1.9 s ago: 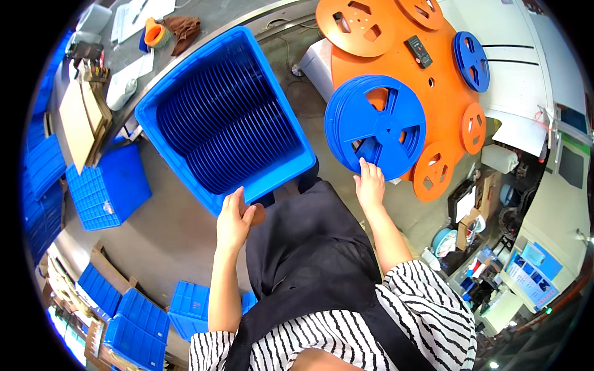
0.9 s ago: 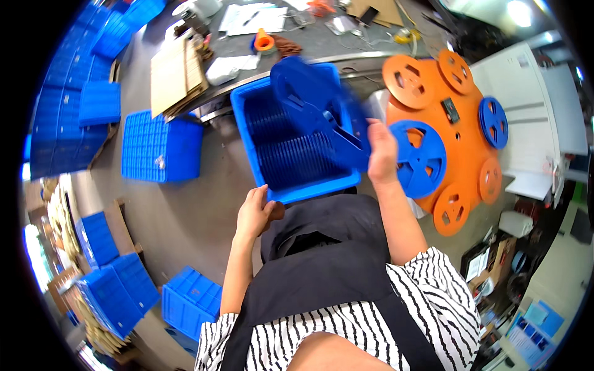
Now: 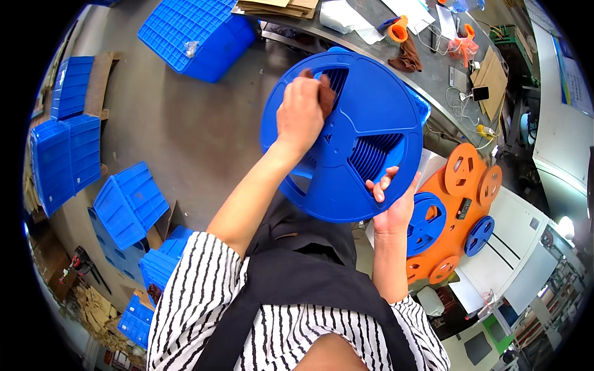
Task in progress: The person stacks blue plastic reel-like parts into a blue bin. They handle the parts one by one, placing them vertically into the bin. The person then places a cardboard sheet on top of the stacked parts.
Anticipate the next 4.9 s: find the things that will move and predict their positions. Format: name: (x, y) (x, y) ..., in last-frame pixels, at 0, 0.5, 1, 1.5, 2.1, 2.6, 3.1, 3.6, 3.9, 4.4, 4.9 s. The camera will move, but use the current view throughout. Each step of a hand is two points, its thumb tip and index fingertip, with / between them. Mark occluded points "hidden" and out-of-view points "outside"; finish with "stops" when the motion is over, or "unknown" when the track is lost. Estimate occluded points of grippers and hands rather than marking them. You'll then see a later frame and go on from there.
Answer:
blue plastic reel: (340, 137) (360, 128) (340, 107) (259, 122) (319, 98) (328, 86) (328, 86) (328, 86) hidden hidden hidden
blue plastic reel disc: (419, 224) (419, 224) (419, 224) (419, 224) (419, 224) (419, 224) (419, 224) (422, 226) (429, 227) (488, 243) (480, 240)
brown cloth: (321, 93) (262, 119) hidden hidden hidden (290, 130) (300, 147) (316, 167) (367, 198) (361, 212) (373, 220)
left hand: (327, 99)/(328, 96) (253, 120)/(253, 111) (274, 120)/(271, 110) (275, 143)/(277, 140) (321, 117)/(314, 115) (287, 114)/(284, 105) (306, 137)/(305, 127) (324, 159)/(324, 151) (376, 188)/(376, 182) (370, 198)/(368, 187) (383, 207)/(380, 200)
right hand: (419, 173)/(390, 171) (417, 167)/(406, 163) (408, 146)/(387, 140) (317, 135)/(317, 124) (322, 105)/(330, 86) (323, 101)/(330, 83) (365, 197)/(383, 187) (388, 228)/(404, 226) (398, 232)/(406, 229) (472, 242)/(479, 241) (450, 236)/(460, 233)

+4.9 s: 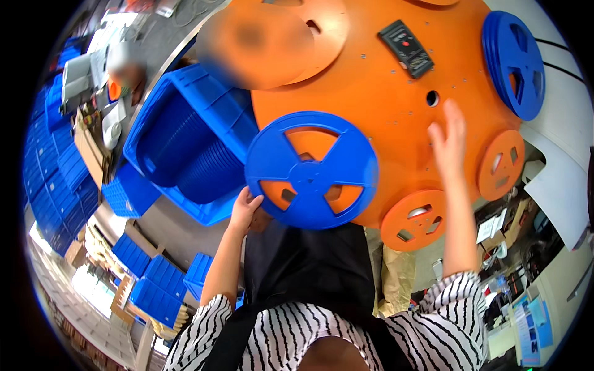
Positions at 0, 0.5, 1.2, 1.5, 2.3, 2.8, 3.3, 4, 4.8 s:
blue plastic reel disc: (311, 173) (298, 206) (314, 324) (346, 336) (356, 308) hidden hidden hidden hidden
brown cloth: (260, 221) (240, 231) (262, 318) (317, 325) (255, 296) (199, 232) hidden hidden hidden
blue bin filled with reels: (190, 144) (190, 144) (190, 144) (190, 144) (190, 144) (190, 144) (202, 157) (212, 172) (216, 173)
left hand: (261, 196)/(260, 187) (241, 209)/(243, 199) (279, 313)/(289, 301) (329, 324)/(333, 316) (251, 290)/(251, 281) (190, 224)/(192, 219) (174, 179)/(176, 179) (194, 197)/(197, 197) (174, 183)/(177, 182)
right hand: (433, 125)/(446, 102) (356, 215)/(375, 201) (278, 324)/(294, 317) (325, 346)/(322, 335) (348, 302)/(357, 307) (268, 247)/(273, 236) (248, 129)/(261, 120) (276, 154)/(286, 146) (249, 129)/(246, 126)

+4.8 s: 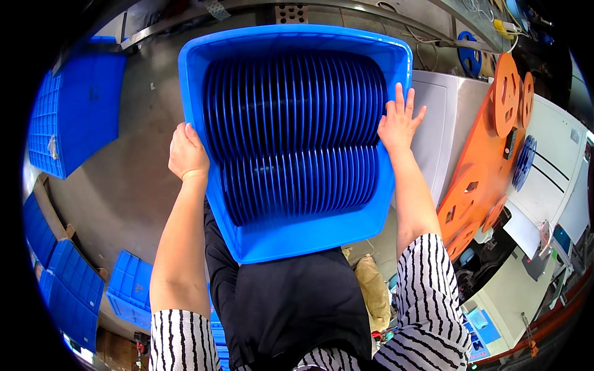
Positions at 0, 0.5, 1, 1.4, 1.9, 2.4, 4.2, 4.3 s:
right hand: (387, 116)/(390, 111) (383, 114)/(377, 110) (370, 112)/(366, 110) (359, 113)/(361, 109) (348, 114)/(349, 110) (336, 108)/(338, 110) (283, 118)/(282, 116) (280, 119)/(282, 116)

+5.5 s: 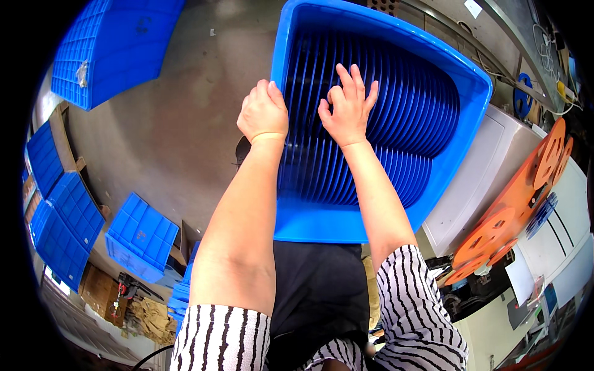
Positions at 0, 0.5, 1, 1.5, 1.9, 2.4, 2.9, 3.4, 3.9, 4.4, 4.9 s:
blue bin filled with reels: (369, 128) (363, 135) (362, 135) (363, 123) (374, 126) (374, 126) (374, 126) (374, 126) (374, 126) (374, 126) (361, 118)
small white label: hidden hidden hidden hidden hidden hidden hidden hidden outside (227, 68) (298, 60)
left hand: (271, 82)/(268, 90) (270, 83)/(267, 90) (261, 79)/(257, 88) (265, 92)/(261, 100) unknown
right hand: (327, 101)/(328, 98) (312, 94)/(314, 95) (288, 92)/(293, 83) (307, 115)/(319, 105) unknown

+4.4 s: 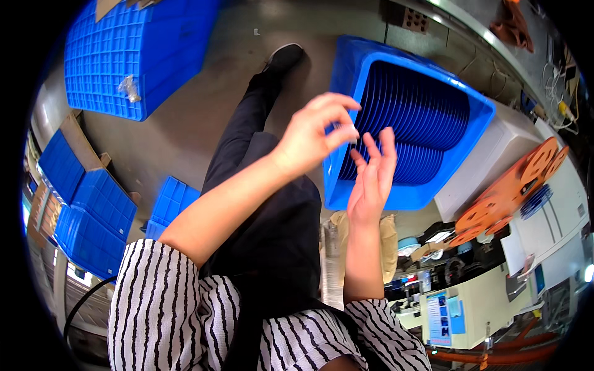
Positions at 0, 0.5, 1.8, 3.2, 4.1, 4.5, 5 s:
blue bin filled with reels: (408, 128) (394, 122) (391, 114) (389, 125) (347, 144) (349, 149) (349, 149)
small white label: (354, 139) (355, 83) (357, 83) hidden hidden hidden hidden
left hand: (351, 134)/(345, 130) (353, 84)/(355, 79) (359, 88)/(359, 82) (395, 68)/(396, 57) (184, 88)/(165, 82) unknown
right hand: (375, 162)/(383, 133) (340, 118)/(370, 111) (340, 119)/(371, 113) (316, 126)/(343, 112) (365, 194)/(377, 185) (292, 173)/(295, 162) outside

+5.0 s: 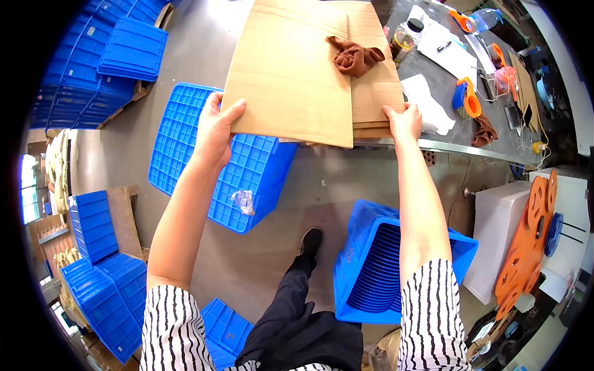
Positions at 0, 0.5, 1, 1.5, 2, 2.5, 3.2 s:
brown cloth: (355, 57) (381, 24) (361, 74) (361, 74) (361, 74) hidden hidden
brown cardboard sheet: (290, 74) (296, 38) (287, 89) (381, 308) (379, 291) (378, 283) (367, 257)
brown cardboard sheet: (371, 79) (398, 70) (552, 179) (476, 310) (467, 300) (453, 286) (450, 266)
left hand: (245, 99)/(236, 95) (254, 42)/(245, 37) (200, 165)/(186, 149) (301, 351)/(297, 343) (333, 320)/(330, 317) (357, 280)/(355, 270) (347, 265)/(342, 259)
right hand: (385, 109)/(406, 107) (442, 81)/(447, 83) (519, 260)/(526, 254) (440, 342)/(445, 335) (456, 308)/(461, 304) (447, 286)/(456, 282) (441, 275)/(445, 274)

